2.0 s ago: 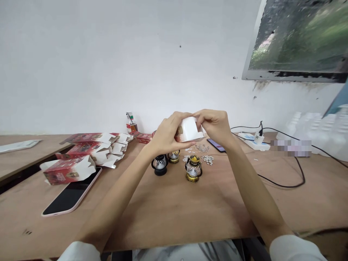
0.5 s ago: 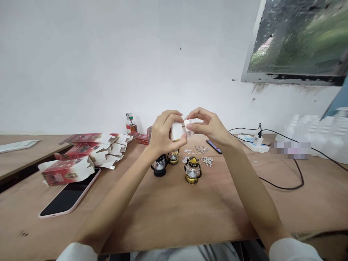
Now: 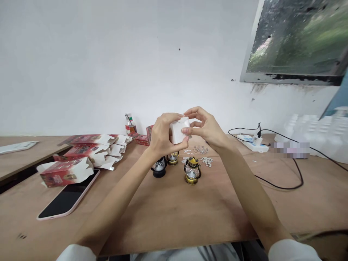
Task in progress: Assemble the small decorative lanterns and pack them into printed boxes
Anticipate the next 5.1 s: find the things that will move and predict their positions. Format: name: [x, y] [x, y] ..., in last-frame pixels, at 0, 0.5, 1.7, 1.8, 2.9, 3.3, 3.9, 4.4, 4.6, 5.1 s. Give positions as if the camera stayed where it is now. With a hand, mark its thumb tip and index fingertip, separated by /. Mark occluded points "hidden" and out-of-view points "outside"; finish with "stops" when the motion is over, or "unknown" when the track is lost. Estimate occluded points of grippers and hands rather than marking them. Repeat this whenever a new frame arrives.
red printed lantern box: [179, 130] [184, 125] [180, 121] [179, 120] [166, 114] [167, 122] [178, 153] [184, 155] [182, 157] [181, 148]
gold mini lantern: [192, 170] [192, 170] [192, 170] [192, 170] [192, 170] [192, 156] [193, 123] [194, 124] [190, 128] [188, 126]
left hand: [186, 137]/[183, 120] [188, 145]/[184, 117] [180, 134]/[187, 108] [179, 134]/[187, 109] [166, 124]/[155, 102] [165, 128]/[159, 106] [181, 152]/[181, 133] [186, 150]/[186, 130] [185, 149]/[183, 130] [182, 146]/[181, 125]
right hand: [183, 131]/[185, 116] [194, 119]/[183, 105] [186, 131]/[188, 102] [186, 131]/[188, 101] [193, 167]/[193, 155] unknown

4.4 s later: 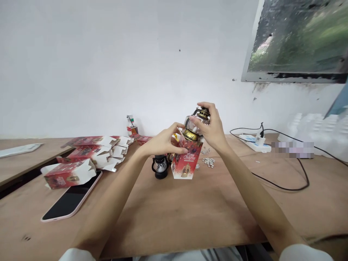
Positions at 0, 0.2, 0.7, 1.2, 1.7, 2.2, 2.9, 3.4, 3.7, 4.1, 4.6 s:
red printed lantern box: [186, 157] [184, 158] [183, 149] [194, 174] [192, 175] [191, 175] [198, 174] [198, 174] [201, 167] [201, 167] [195, 166]
gold mini lantern: [196, 125] [192, 129] [190, 127] [194, 156] [191, 164] [191, 164] [191, 164] [191, 164] hidden hidden hidden
left hand: [187, 152]/[187, 131] [186, 151]/[185, 131] [183, 148]/[182, 126] [193, 171]/[191, 153] [187, 176]/[193, 153] [190, 178]/[198, 154] [191, 179]/[210, 151] [195, 175]/[201, 146] [207, 182]/[206, 159] [207, 183]/[205, 164] [201, 188]/[207, 184]
right hand: [192, 118]/[197, 105] [185, 127]/[188, 113] [184, 135]/[190, 111] [194, 161]/[190, 152] [196, 150]/[189, 154] [191, 158]/[182, 142] [190, 142]/[189, 145] [191, 141]/[190, 143] [192, 140]/[189, 138] [196, 139]/[186, 141] [196, 157]/[186, 152]

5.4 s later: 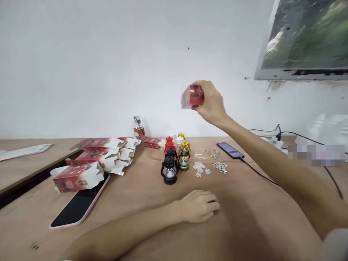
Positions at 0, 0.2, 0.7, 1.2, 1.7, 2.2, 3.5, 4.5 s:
red printed lantern box: [192, 96] [165, 123] [165, 133] stops
black mini lantern: [169, 170] [169, 170] [169, 170] [169, 170] [169, 170] [169, 170] [204, 183] [200, 191]
red printed box with open flaps: [153, 143] [153, 143] [153, 143] [152, 144] [144, 150] [148, 168] stops
left hand: [214, 215]/[216, 213] [216, 220]/[216, 218] [219, 222]/[214, 223] [216, 221]/[220, 217] [212, 216]/[217, 214] [206, 195]/[207, 195] [205, 194]/[200, 179] [206, 200]/[202, 181]
right hand: [191, 108]/[190, 88] [168, 125]/[166, 113] [166, 132]/[161, 123] [147, 146]/[148, 142] [132, 142]/[140, 144] [217, 147]/[215, 144] [220, 170]/[216, 167] [218, 173]/[213, 169]

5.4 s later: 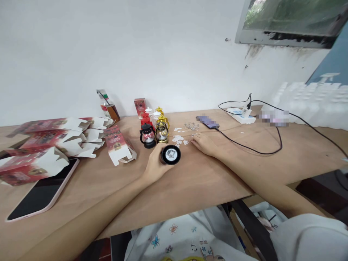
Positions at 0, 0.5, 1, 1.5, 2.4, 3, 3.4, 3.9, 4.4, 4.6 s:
silver button battery: hidden [175, 150] [174, 157] [173, 158] hidden hidden hidden hidden hidden hidden
right hand: [192, 141]/[192, 144] [180, 150]/[177, 152] [178, 156]/[176, 158] [178, 158]/[175, 161] [190, 139]/[192, 142] [178, 157]/[174, 157] [190, 137]/[189, 136] [196, 139]/[194, 140] [179, 157]/[175, 157] [179, 157]/[176, 158]

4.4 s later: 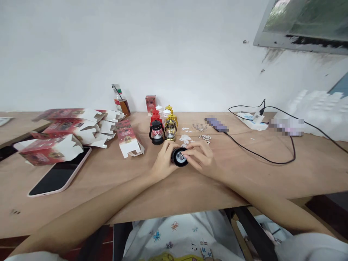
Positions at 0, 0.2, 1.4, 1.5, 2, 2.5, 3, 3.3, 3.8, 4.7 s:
silver button battery: [182, 154] [182, 154] [182, 162] [181, 162] hidden hidden hidden hidden hidden hidden
white plastic battery cover: hidden hidden hidden hidden [193, 140] [192, 142] [182, 154] [182, 154] [180, 155] [180, 156]
right hand: [187, 155]/[183, 155] [187, 155]/[184, 156] [183, 160]/[188, 156] [183, 161]/[187, 155] [197, 146]/[190, 139] [191, 143]/[192, 141] [189, 157]/[183, 158] [188, 158]/[182, 156] [186, 160]/[179, 160] [186, 162]/[179, 162]

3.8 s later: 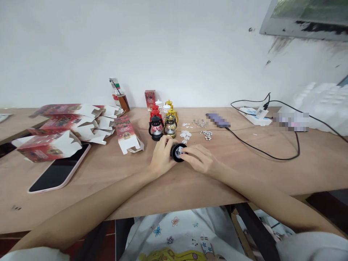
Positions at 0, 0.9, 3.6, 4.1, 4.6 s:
left hand: [178, 153]/[179, 145] [180, 154]/[180, 146] [176, 155]/[181, 147] [180, 155]/[176, 141] [181, 155]/[173, 137]

